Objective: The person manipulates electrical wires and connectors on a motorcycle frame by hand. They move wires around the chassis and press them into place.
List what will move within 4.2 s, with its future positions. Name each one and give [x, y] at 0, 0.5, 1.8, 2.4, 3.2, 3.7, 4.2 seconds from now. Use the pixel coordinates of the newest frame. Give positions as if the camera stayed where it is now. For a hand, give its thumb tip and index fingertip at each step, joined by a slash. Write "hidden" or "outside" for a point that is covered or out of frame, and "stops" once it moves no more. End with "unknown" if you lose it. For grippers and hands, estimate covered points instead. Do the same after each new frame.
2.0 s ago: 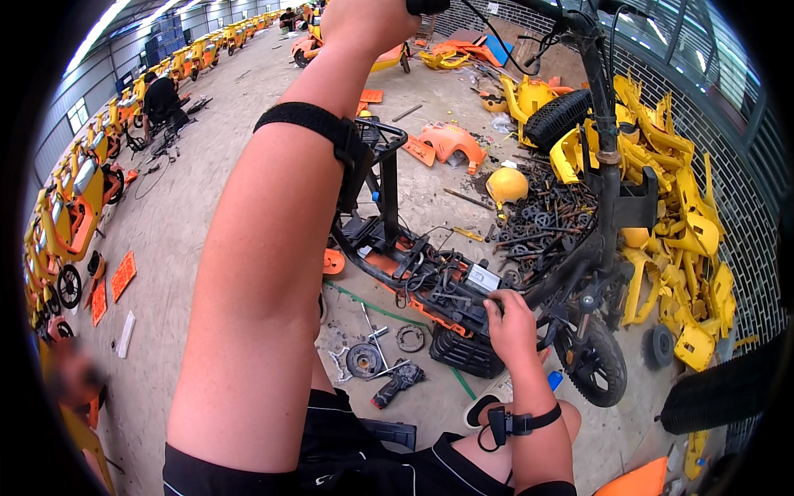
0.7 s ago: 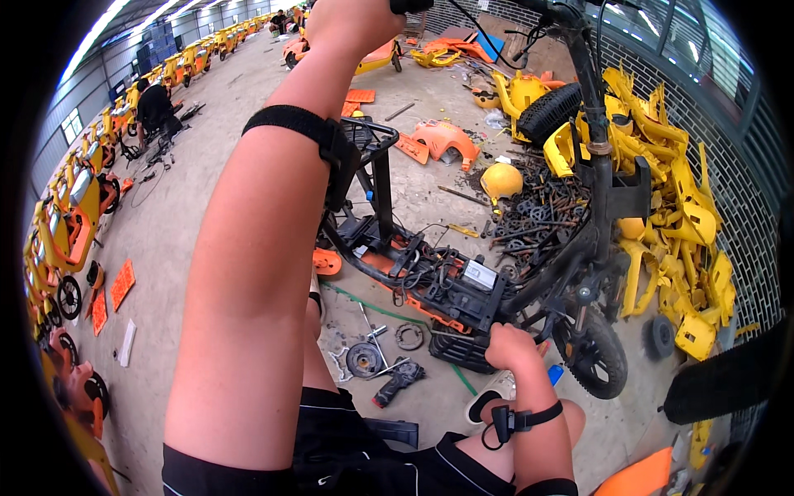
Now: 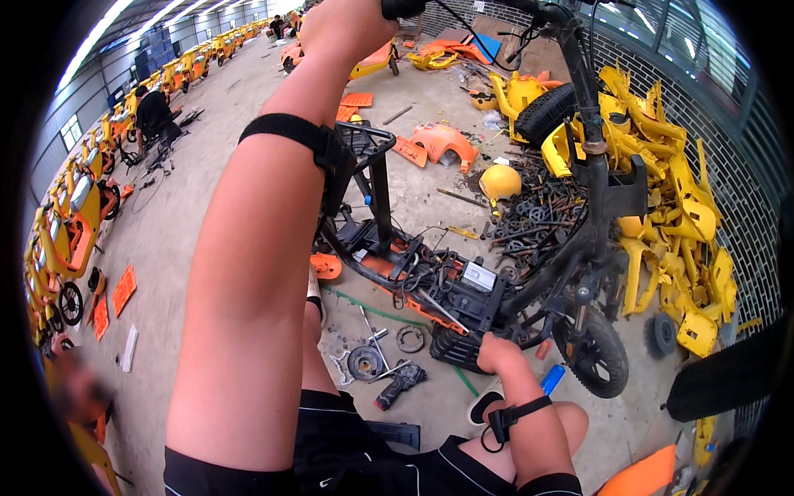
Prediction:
long black-handled screwdriver: [464, 330] [463, 328] [453, 360] [442, 372] [447, 371] [445, 366] [454, 374]
right hand: [486, 348]/[489, 339] [484, 348]/[487, 343] [460, 366]/[464, 362] [437, 373]/[452, 366] [448, 369]/[460, 360] [459, 364]/[458, 364] [461, 368]/[464, 361]

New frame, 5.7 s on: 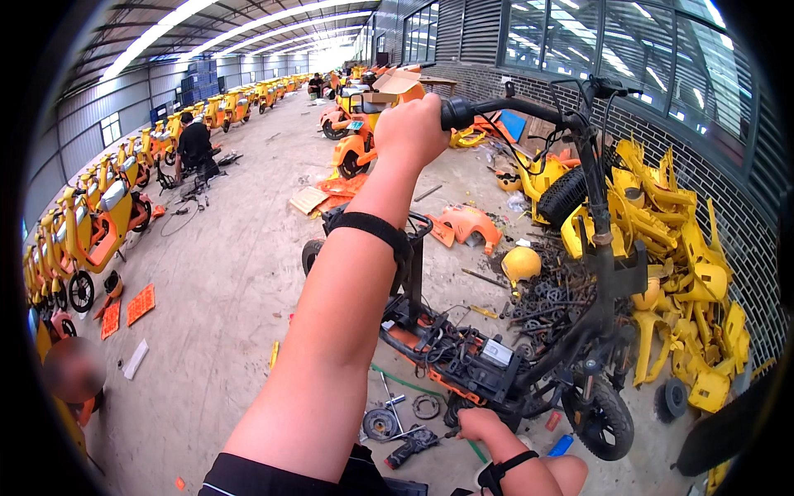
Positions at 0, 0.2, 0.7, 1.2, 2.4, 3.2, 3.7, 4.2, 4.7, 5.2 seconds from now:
right hand: [457, 439]/[465, 424] [464, 437]/[468, 424] [463, 437]/[468, 427] [463, 436]/[468, 428] [464, 434]/[467, 430] [471, 432]/[474, 428] [469, 434]/[471, 430] stops

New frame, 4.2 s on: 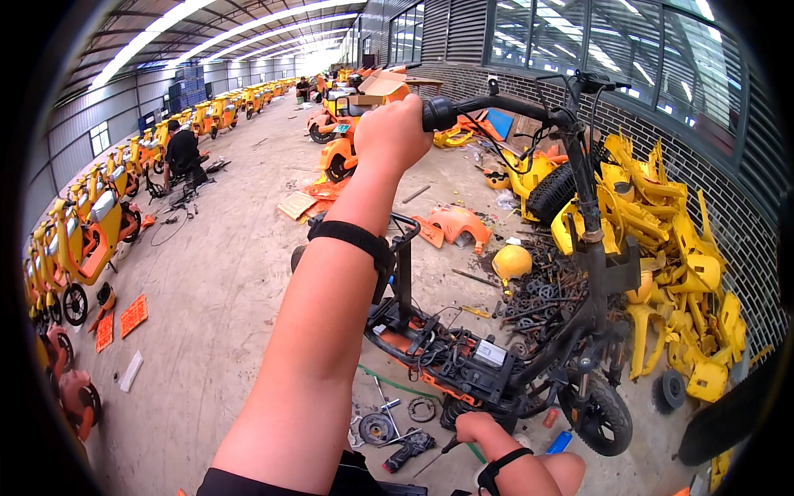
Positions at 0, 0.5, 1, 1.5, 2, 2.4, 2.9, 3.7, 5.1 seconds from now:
long black-handled screwdriver: [448, 446] [447, 448] [450, 451] [452, 442] [461, 417] [458, 398] [457, 379] [502, 360] [518, 372]
right hand: [464, 437]/[466, 434] [464, 438]/[465, 434] [465, 440]/[468, 436] [464, 436]/[466, 433] [465, 415]/[474, 408] [458, 404]/[466, 398] [458, 382]/[460, 368] [496, 344]/[500, 343] [546, 337]/[540, 333]

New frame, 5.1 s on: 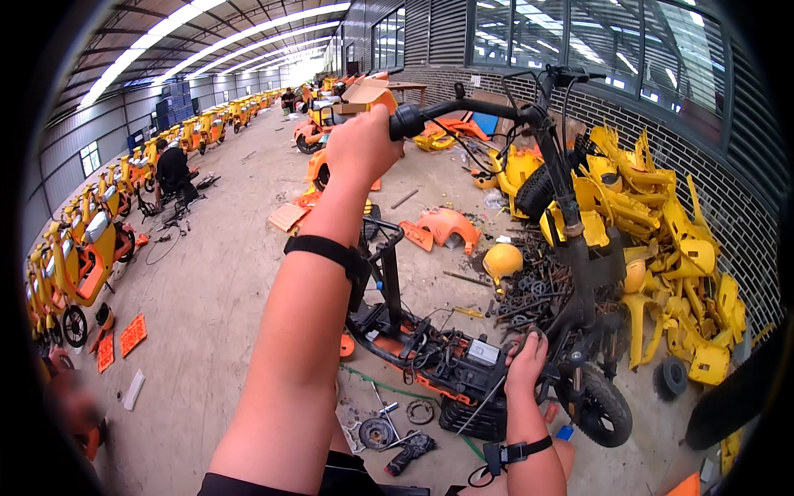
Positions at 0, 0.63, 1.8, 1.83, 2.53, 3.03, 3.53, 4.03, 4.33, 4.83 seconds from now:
long black-handled screwdriver: [510, 368] [511, 379] [507, 375] [507, 375] [508, 376] [508, 376] [502, 374] [499, 366] [499, 364] [486, 360]
stripped black scooter frame: [494, 374] [493, 375] [491, 372] [491, 372] [489, 373] [489, 372] [484, 372] [476, 373] stops
right hand: [535, 332]/[529, 328] [541, 339]/[534, 338] [533, 335]/[523, 338] [533, 335]/[523, 338] [535, 337]/[524, 340] [532, 337]/[522, 340] [525, 337]/[515, 339] [496, 339]/[501, 340] [498, 333]/[495, 346] [475, 344]/[477, 350]

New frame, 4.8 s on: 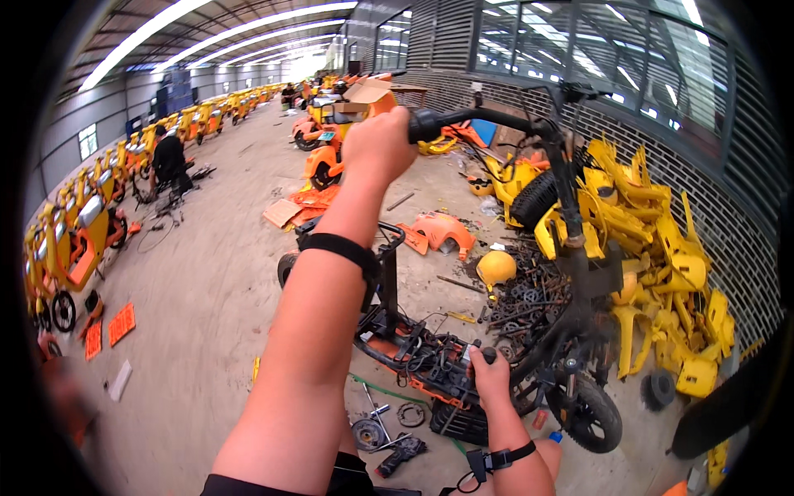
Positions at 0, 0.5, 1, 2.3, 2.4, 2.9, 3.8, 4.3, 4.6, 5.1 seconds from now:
long black-handled screwdriver: [481, 366] [489, 366] [503, 361] [519, 359] [520, 360] [502, 352] [497, 356] [493, 358] [493, 358] [487, 359]
right hand: [471, 350]/[473, 356] [474, 357]/[483, 367] [493, 350]/[500, 356] [509, 347]/[514, 355] [510, 346]/[512, 354] [495, 336]/[497, 345] [486, 347]/[494, 351] [481, 350]/[490, 352] [478, 351]/[488, 352] [472, 355]/[483, 352]

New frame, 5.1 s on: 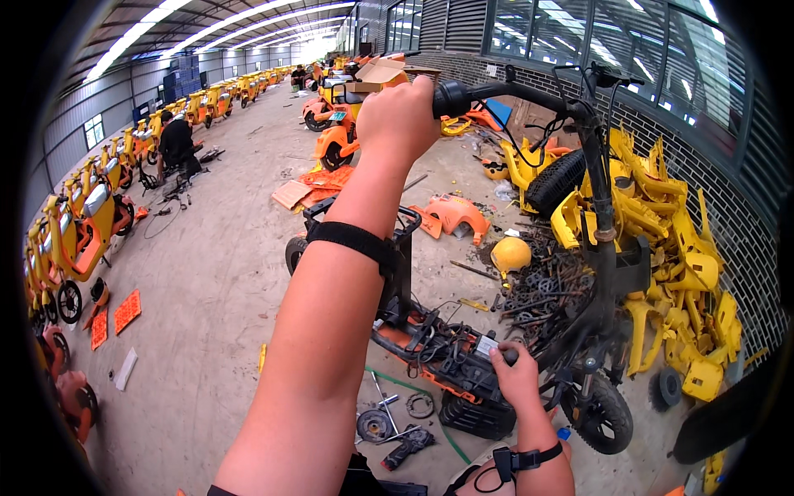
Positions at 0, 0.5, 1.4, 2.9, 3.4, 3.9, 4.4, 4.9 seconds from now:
long black-handled screwdriver: [506, 356] [506, 356] [503, 358] [520, 352] [534, 347] [507, 354] [503, 359] [491, 347]
right hand: [491, 351]/[502, 347] [490, 353]/[502, 347] [488, 356]/[501, 349] [506, 343]/[515, 346] [522, 336]/[526, 340] [493, 352]/[498, 343] [488, 356]/[491, 346] [475, 342]/[477, 342]

